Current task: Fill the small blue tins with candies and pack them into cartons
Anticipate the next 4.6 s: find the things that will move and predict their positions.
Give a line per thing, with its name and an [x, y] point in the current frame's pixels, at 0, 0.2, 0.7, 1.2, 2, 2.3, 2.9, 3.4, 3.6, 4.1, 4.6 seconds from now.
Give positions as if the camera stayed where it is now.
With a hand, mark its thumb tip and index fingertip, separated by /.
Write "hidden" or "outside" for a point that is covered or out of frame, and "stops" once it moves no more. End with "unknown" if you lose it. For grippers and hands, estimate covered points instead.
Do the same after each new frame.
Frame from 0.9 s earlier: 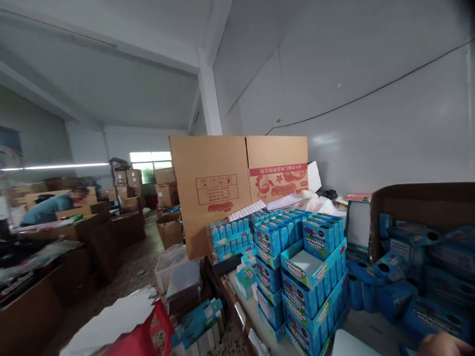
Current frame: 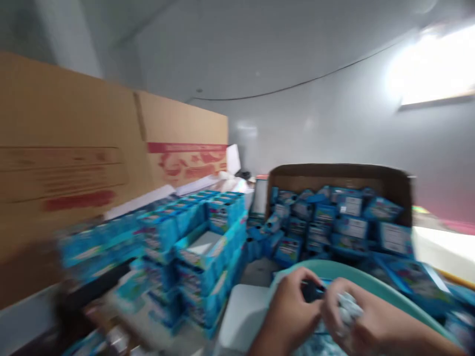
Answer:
small blue candy tin: [312, 294] [324, 306] [327, 313] [325, 307] [326, 309] [330, 312] [322, 296] [311, 282] [312, 285] stops
handful of pale blue candies: [348, 311] [350, 284] [339, 276] [334, 272] [337, 289] [331, 279] hidden hidden hidden hidden hidden
left hand: [335, 310]/[326, 292] [336, 317]/[340, 303] [333, 321]/[333, 307] [331, 321]/[335, 295] [340, 324]/[341, 309] [341, 322]/[340, 306] [330, 306]/[332, 292] [322, 288]/[315, 268] [323, 292]/[319, 272] [324, 295]/[322, 274] [323, 290]/[314, 268]
right hand: [332, 347]/[331, 330] [343, 288]/[337, 277] [327, 263]/[328, 259] [323, 264]/[325, 261] [325, 266]/[329, 266] [328, 261]/[336, 272] [336, 258]/[330, 281] [321, 265]/[321, 270] [321, 268]/[323, 277] [320, 279]/[315, 284] [319, 260]/[318, 269]

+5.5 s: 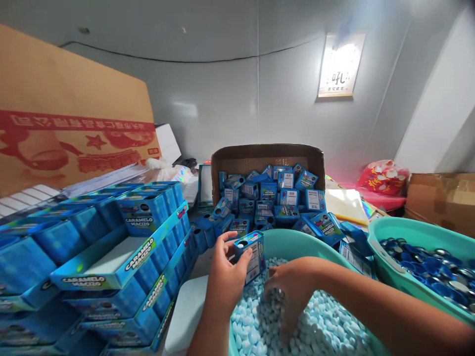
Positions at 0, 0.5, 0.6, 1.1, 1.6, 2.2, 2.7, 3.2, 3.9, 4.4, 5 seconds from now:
small blue candy tin: [250, 255] [251, 257] [252, 257] [255, 258] [258, 260] [257, 259] [260, 272] [270, 282] [270, 281] [269, 281] [261, 258]
handful of pale blue candies: hidden hidden hidden hidden hidden [279, 304] [275, 248] [273, 234] [268, 243] [264, 251] hidden
left hand: [251, 247]/[236, 234] [254, 250]/[248, 246] [254, 250]/[249, 246] [255, 251]/[250, 243] [258, 255]/[253, 247] [256, 253]/[247, 240] [269, 266]/[263, 256] [273, 276]/[264, 262] [272, 276]/[262, 261] [273, 277]/[264, 253] [265, 261]/[245, 256]
right hand: [292, 349]/[267, 303] outside/[263, 312] [288, 355]/[265, 312] [254, 317]/[278, 318] [245, 286]/[265, 329] [258, 280]/[267, 318] [267, 227]/[257, 246] [275, 214]/[259, 222] [275, 213]/[260, 225] [274, 215]/[257, 233] [266, 234]/[269, 243]

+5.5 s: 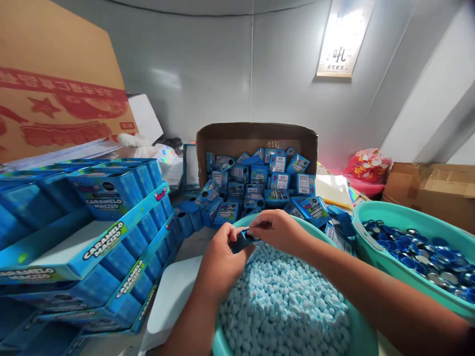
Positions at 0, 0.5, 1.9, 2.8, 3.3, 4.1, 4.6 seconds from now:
small blue candy tin: [243, 242] [246, 245] [184, 266] [184, 266] [184, 266] [184, 266] [224, 222]
left hand: [253, 244]/[233, 243] [254, 244]/[229, 243] [164, 313]/[141, 302] [99, 352]/outside [105, 350]/outside [183, 289]/[144, 268] [234, 245]/[247, 237]
right hand: [248, 233]/[250, 235] [243, 226]/[250, 232] [257, 283]/[253, 274] [254, 255]/[250, 258] [246, 252]/[248, 253] [234, 242]/[243, 249] [245, 216]/[229, 232]

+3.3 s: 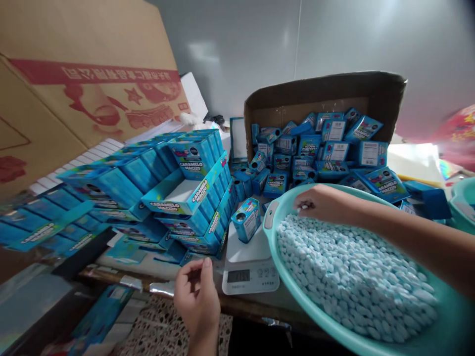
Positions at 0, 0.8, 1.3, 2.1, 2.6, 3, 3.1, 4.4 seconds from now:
small blue candy tin: [247, 220] [247, 220] [283, 185] [255, 210] [262, 201] [280, 189] [294, 175] [248, 222]
left hand: [207, 260]/[202, 263] [250, 234]/[223, 214] [297, 205]/[310, 200] [264, 221]/[254, 206] [273, 215]/[278, 197] [303, 204]/[316, 191] [315, 197]/[329, 189] [204, 269]/[193, 267]
right hand: [302, 215]/[304, 216] [290, 204]/[300, 212] [301, 183]/[288, 194] [288, 182]/[294, 211] [294, 191]/[314, 203] [303, 172]/[291, 190] [306, 174]/[298, 185] [301, 249]/[299, 232]

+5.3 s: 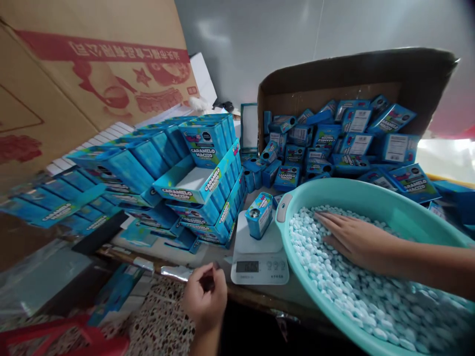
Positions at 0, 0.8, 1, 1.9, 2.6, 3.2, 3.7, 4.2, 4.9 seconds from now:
small blue candy tin: [260, 215] [259, 212] [275, 201] [302, 205] [257, 220] stops
left hand: [217, 265]/[212, 264] [265, 221]/[234, 202] [275, 208]/[268, 190] [294, 215]/[321, 200] [225, 247]/[216, 242] [209, 248]/[203, 246] [214, 248]/[205, 242] [215, 248]/[209, 243] [219, 248]/[213, 241]
right hand: [321, 236]/[312, 216] [325, 198]/[311, 201] [327, 187]/[305, 207] [330, 178]/[306, 194] [316, 245]/[310, 236] [320, 238]/[320, 242] [294, 207]/[290, 211] [259, 212]/[247, 205] [324, 246]/[320, 251]

